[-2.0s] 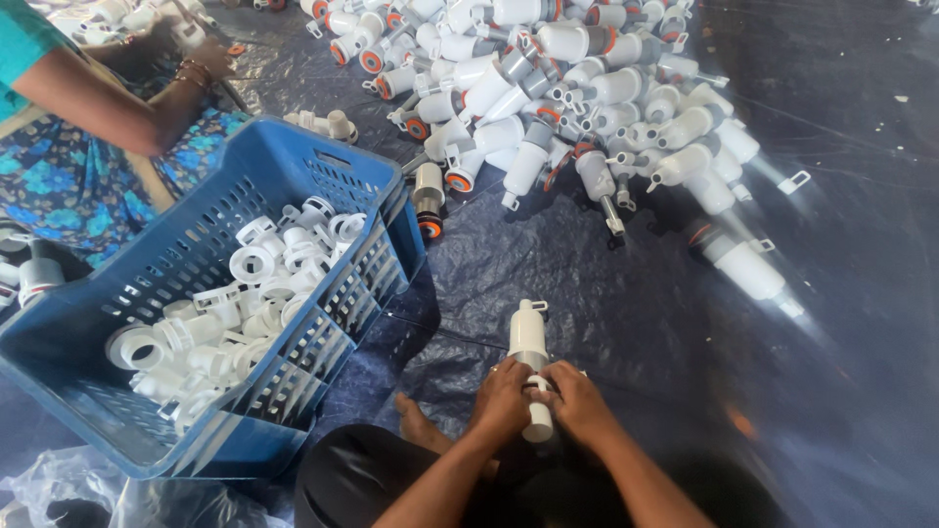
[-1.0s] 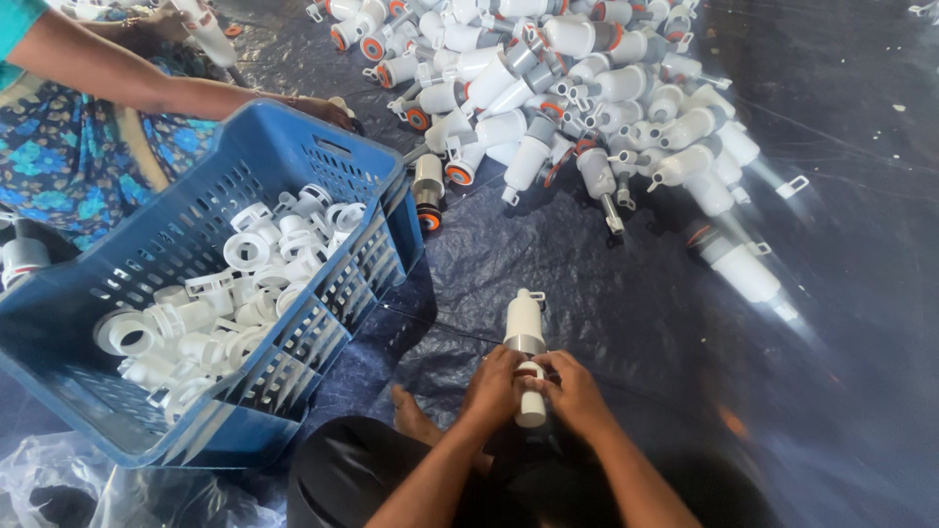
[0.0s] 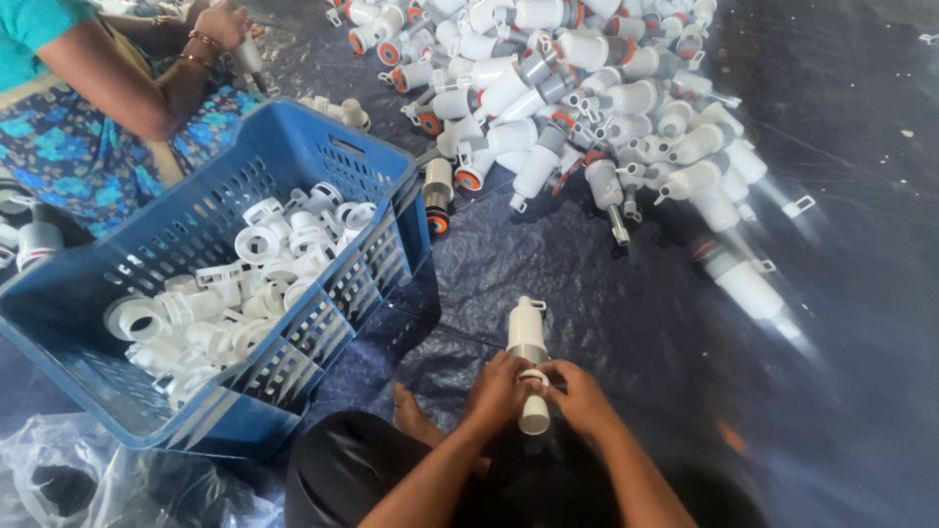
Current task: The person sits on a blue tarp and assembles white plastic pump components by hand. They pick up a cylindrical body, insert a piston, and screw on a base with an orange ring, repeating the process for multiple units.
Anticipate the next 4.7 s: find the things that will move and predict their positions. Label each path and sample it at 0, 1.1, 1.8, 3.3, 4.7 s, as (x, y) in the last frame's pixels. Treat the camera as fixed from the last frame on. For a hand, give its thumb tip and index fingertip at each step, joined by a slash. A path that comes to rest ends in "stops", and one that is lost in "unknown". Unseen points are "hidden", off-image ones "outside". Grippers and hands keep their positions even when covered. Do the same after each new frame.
right hand: (533, 385)/(536, 372) (542, 381)/(547, 366) (549, 381)/(554, 364) (545, 379)/(550, 368) (550, 377)/(554, 361)

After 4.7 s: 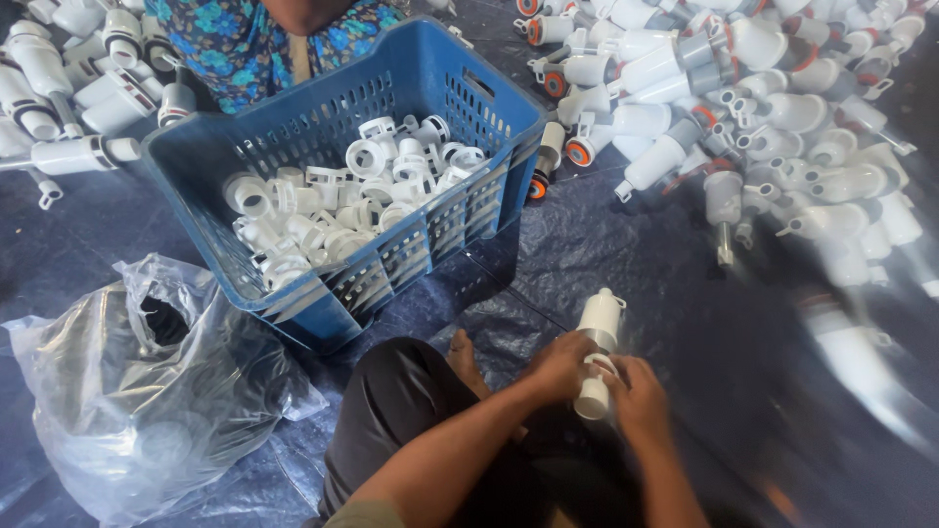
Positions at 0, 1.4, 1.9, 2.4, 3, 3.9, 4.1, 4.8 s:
white plastic pump assembly: (597, 337) (596, 345) (600, 339) (595, 335) (604, 338) (601, 338) (603, 335) (636, 300)
right hand: (605, 373)/(612, 359) (602, 374)/(607, 365) (605, 375)/(614, 362) (605, 375)/(611, 360) (614, 372)/(621, 360) (615, 375)/(619, 358) (615, 375)/(621, 359) (622, 388)/(644, 355)

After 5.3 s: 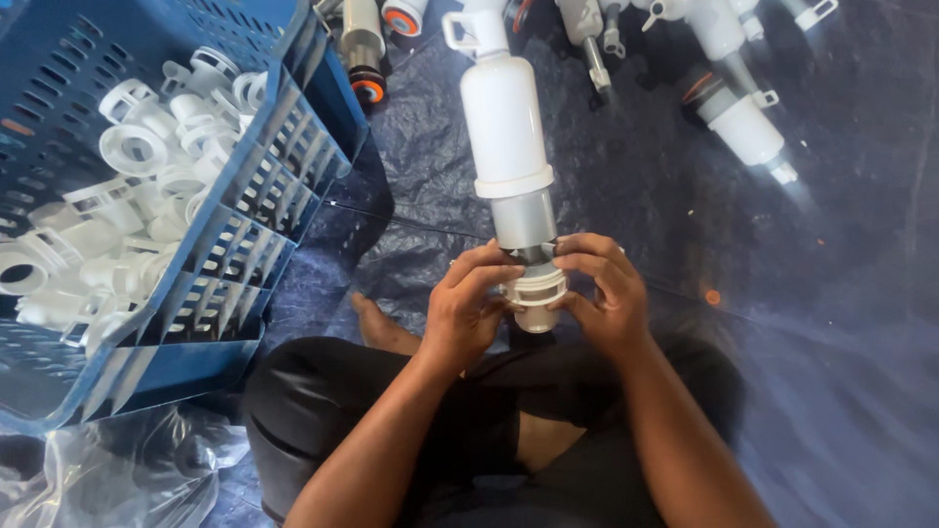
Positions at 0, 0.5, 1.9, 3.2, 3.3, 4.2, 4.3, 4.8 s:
white plastic pump assembly: (512, 164) (532, 171) (471, 230) (486, 208) (488, 213) (480, 217) stops
left hand: (514, 299)/(518, 271) (513, 301)/(521, 268) (515, 260)/(470, 206) (517, 263)/(527, 226) (519, 260)/(525, 222) (520, 252)/(478, 204) (523, 256)/(482, 204) (528, 255)/(477, 207)
right hand: (544, 299)/(559, 262) (549, 294)/(560, 259) (497, 285)/(525, 263) (492, 312)/(495, 296) (490, 309)/(493, 295) (484, 289)/(504, 262) (483, 289)/(502, 257) (492, 278)/(513, 251)

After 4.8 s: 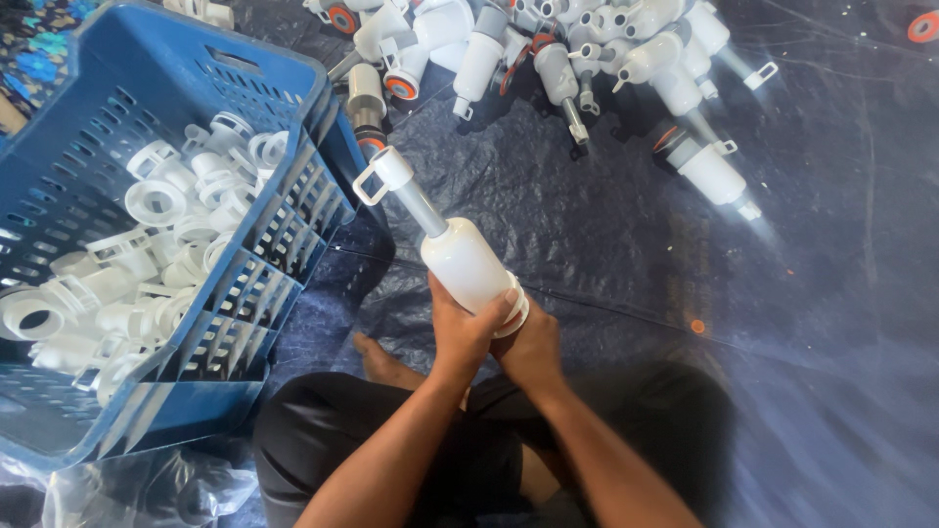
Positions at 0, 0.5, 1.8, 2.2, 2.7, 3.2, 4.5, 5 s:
white plastic pump assembly: (465, 264) (485, 267) (470, 267) (468, 271) (473, 270) (477, 269) (489, 268) (501, 282)
left hand: (508, 294)/(461, 253) (516, 319)/(497, 251) (509, 290)/(472, 256) (510, 288)/(465, 274) (506, 302)/(468, 251) (516, 299)/(472, 253) (525, 309)/(492, 259) (513, 344)/(536, 305)
right hand: (478, 317)/(497, 291) (496, 360)/(487, 317) (475, 331)/(499, 300) (486, 327)/(504, 309) (478, 337)/(495, 300) (477, 336)/(497, 300) (489, 322)/(505, 297) (505, 382)/(494, 360)

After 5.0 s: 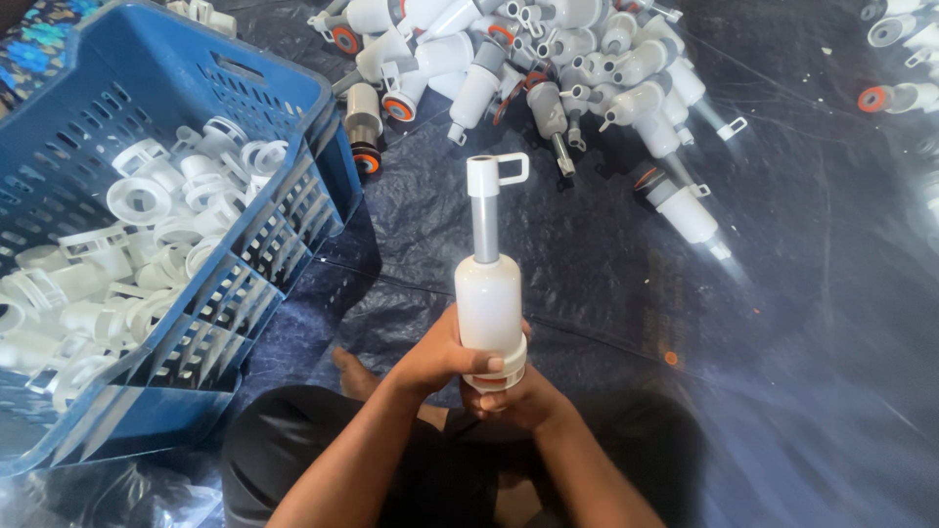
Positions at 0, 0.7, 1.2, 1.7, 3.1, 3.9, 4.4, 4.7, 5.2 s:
white plastic pump assembly: (489, 301) (482, 274) (478, 290) (434, 284) (448, 296) (459, 281) (455, 282) (460, 281) (467, 281)
left hand: (499, 361)/(521, 325) (481, 319)/(509, 282) (491, 338)/(508, 301) (470, 286)/(423, 256) (458, 280)/(449, 274) (488, 282)/(446, 255) (484, 282)/(450, 258) (486, 286)/(457, 257) (495, 294)/(471, 263)
right hand: (486, 400)/(476, 378) (479, 375)/(469, 354) (464, 389)/(459, 358) (455, 332)/(481, 317) (451, 375)/(445, 363) (455, 334)/(482, 310) (452, 345)/(465, 315) (451, 344)/(474, 308) (457, 343)/(470, 320)

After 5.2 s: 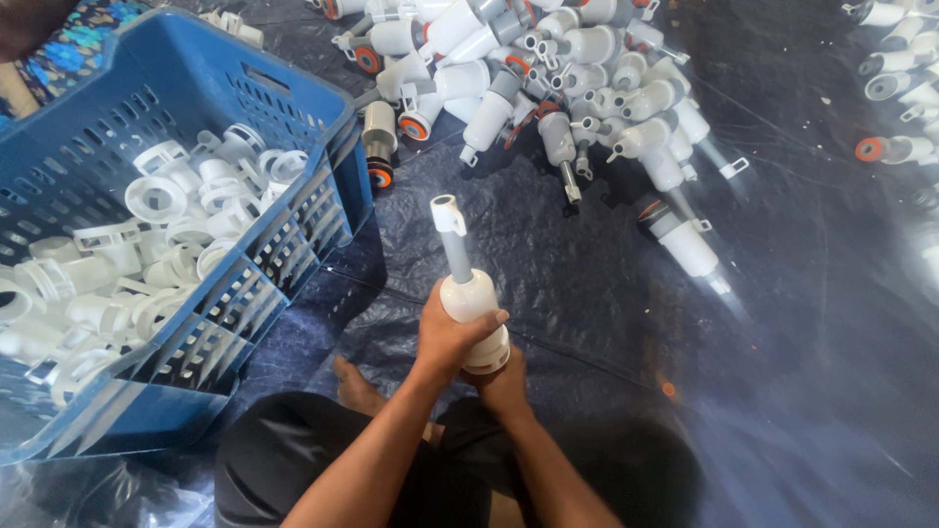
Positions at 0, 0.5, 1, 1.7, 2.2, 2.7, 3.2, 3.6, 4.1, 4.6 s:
white plastic pump assembly: (471, 302) (462, 289) (468, 300) (458, 296) (460, 299) (493, 313) (465, 304) (464, 303) (474, 304) (482, 303)
left hand: (499, 317)/(476, 285) (499, 306)/(454, 277) (500, 314)/(467, 280) (491, 301)/(452, 274) (498, 309)/(462, 270) (499, 333)/(513, 290) (478, 314)/(473, 273) (501, 316)/(465, 285) (481, 311)/(490, 292) (468, 285)/(494, 284)
right hand: (456, 364)/(470, 341) (459, 350)/(486, 328) (457, 362)/(476, 335) (452, 354)/(481, 329) (459, 357)/(470, 337) (470, 410)/(459, 390) (452, 388)/(453, 376) (454, 372)/(468, 358) (456, 390)/(457, 379) (478, 377)/(493, 353)

